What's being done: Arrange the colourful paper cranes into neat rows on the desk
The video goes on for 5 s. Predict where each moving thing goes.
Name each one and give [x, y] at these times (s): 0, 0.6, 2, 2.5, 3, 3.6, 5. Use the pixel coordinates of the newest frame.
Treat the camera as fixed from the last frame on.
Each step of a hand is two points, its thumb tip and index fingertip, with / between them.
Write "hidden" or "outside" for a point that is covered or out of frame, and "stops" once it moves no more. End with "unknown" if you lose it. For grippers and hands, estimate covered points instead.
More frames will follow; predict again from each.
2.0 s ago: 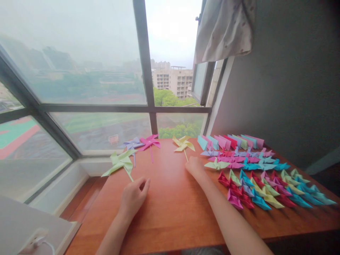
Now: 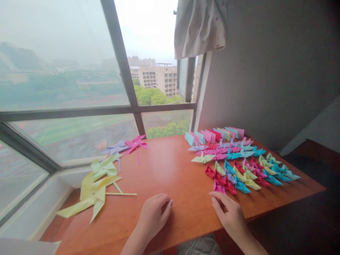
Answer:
bunch of multicoloured paper boats: [225, 179] [225, 179] [179, 175] [142, 159] [146, 158] [140, 163] [140, 163]
left hand: [170, 201]/[167, 212] [171, 201]/[169, 211] [178, 189]/[183, 170] [131, 153]/[132, 143] [152, 170]/[154, 164] [164, 171]/[166, 162] [206, 154]/[202, 147]
right hand: [215, 199]/[209, 197] [224, 180]/[225, 173] [181, 172]/[181, 163] [152, 149]/[152, 141] [176, 161]/[177, 158] [176, 157]/[176, 152] [210, 144]/[212, 146]

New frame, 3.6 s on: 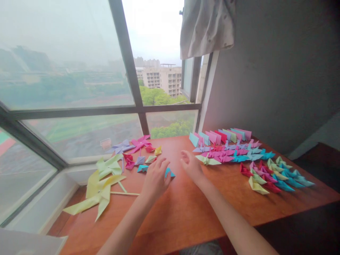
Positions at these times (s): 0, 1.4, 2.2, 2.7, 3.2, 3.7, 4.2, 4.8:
bunch of pink and purple paper cranes: [210, 152] [213, 152] [208, 153] [171, 146] [138, 146] [137, 152] stops
pale green paper crane: [208, 161] [215, 160] [212, 161] [173, 154] [155, 167] [132, 183] stops
magenta paper crane: [225, 159] hidden [216, 166] [214, 163] [214, 163] [214, 163] [215, 164] [169, 158]
left hand: [168, 172]/[171, 163] [212, 156]/[208, 148] [208, 155]/[207, 150] [168, 149]/[167, 142] [133, 153]/[137, 155] [125, 168]/[125, 162] [162, 180]/[167, 173] [171, 190]/[178, 182]
right hand: [181, 158]/[181, 153] [215, 146]/[217, 147] [215, 147]/[214, 151] [180, 141]/[180, 147] [152, 149]/[148, 142] [153, 151]/[148, 144] [217, 157]/[215, 150] [173, 156]/[172, 160]

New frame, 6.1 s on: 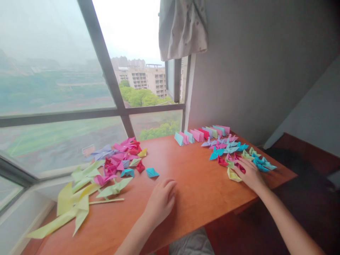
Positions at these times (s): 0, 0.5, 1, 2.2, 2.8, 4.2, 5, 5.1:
bunch of red, pink and green paper boats: [234, 168] [212, 177] [214, 175] [144, 166] [138, 168] stops
dark red paper boat: [223, 162] [208, 161] [209, 160] [202, 161] [202, 161] [202, 159] [175, 160] [168, 154]
left hand: [171, 195]/[178, 186] [168, 182]/[167, 169] [218, 203]/[208, 169] [142, 176]/[143, 166] [151, 188]/[157, 182] [157, 198]/[164, 196] stops
right hand: [235, 167]/[234, 163] [219, 169]/[217, 163] [222, 160]/[222, 155] [149, 159]/[152, 154] [152, 149]/[151, 145] [200, 158]/[199, 152] [176, 162]/[174, 159] [168, 156]/[167, 154]

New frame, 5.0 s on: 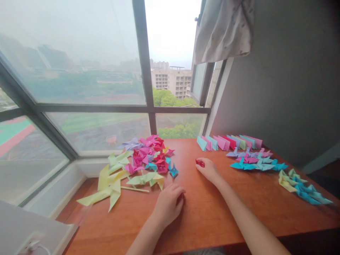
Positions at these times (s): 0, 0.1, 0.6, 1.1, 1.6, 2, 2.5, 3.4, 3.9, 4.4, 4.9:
dark red paper boat: [200, 163] [193, 155] [165, 143] hidden hidden hidden hidden hidden hidden hidden hidden
bunch of blue, purple and pink paper cranes: [245, 160] [245, 160] [245, 160] [245, 160] [245, 158] [241, 158] [202, 148] [145, 156] stops
bunch of yellow-green and blue paper boats: [302, 188] [302, 188] [302, 188] [302, 188] [302, 188] [302, 188] [302, 188] [302, 188] [302, 188] [295, 183] [247, 186]
left hand: [180, 198]/[186, 197] [180, 198]/[186, 197] [180, 198]/[186, 198] [191, 194]/[200, 186] [249, 172]/[238, 153] [247, 168]/[241, 154] [201, 161]/[202, 146] [157, 166]/[160, 159] [195, 191]/[203, 191] [193, 194]/[201, 194] [199, 197]/[205, 189]
right hand: [198, 165]/[196, 162] [190, 158]/[189, 155] [170, 144]/[169, 142] [253, 153]/[251, 150] [249, 154]/[251, 147] [246, 156]/[241, 155] [205, 147]/[202, 145] [188, 152]/[185, 148] [288, 176]/[286, 172] [296, 179]/[295, 177] [249, 183]/[244, 178]

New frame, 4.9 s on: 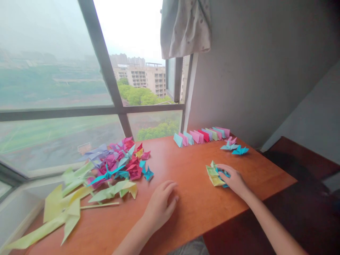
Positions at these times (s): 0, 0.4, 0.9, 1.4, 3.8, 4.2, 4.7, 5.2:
bunch of yellow-green and blue paper boats: [218, 175] [175, 181] [157, 179] [144, 160] [147, 165] stops
pair of blue paper cranes: [235, 149] [235, 149] [235, 149] [235, 149] [226, 150] [166, 152] [132, 157] [132, 157]
light pink paper crane: [232, 142] [232, 142] [232, 142] [232, 142] [232, 142] [232, 142] [222, 141] [211, 139]
left hand: [174, 198]/[180, 188] [178, 209]/[174, 176] [159, 185]/[161, 169] [149, 175]/[153, 169] [138, 224]/[144, 219] [136, 225]/[145, 220] unknown
right hand: [220, 173]/[216, 168] [180, 178]/[175, 175] [161, 169]/[159, 171] [150, 151]/[152, 147] [232, 147]/[230, 148] [177, 146]/[175, 146] [217, 133]/[215, 133] [213, 140]/[211, 140]

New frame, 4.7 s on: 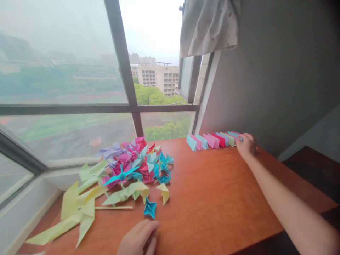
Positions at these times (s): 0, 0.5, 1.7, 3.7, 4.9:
pale green paper crane: [121, 195] [121, 195] hidden [116, 211] [116, 211]
light pink paper crane: [240, 148] [229, 145] [139, 221] stops
bunch of light blue and pink paper planes: [197, 143] [197, 143] [197, 143] [195, 143] [111, 168]
right hand: [237, 139]/[234, 138] [232, 146]/[229, 146] [157, 165]/[155, 158] [199, 145]/[197, 147] [170, 152]/[166, 151]

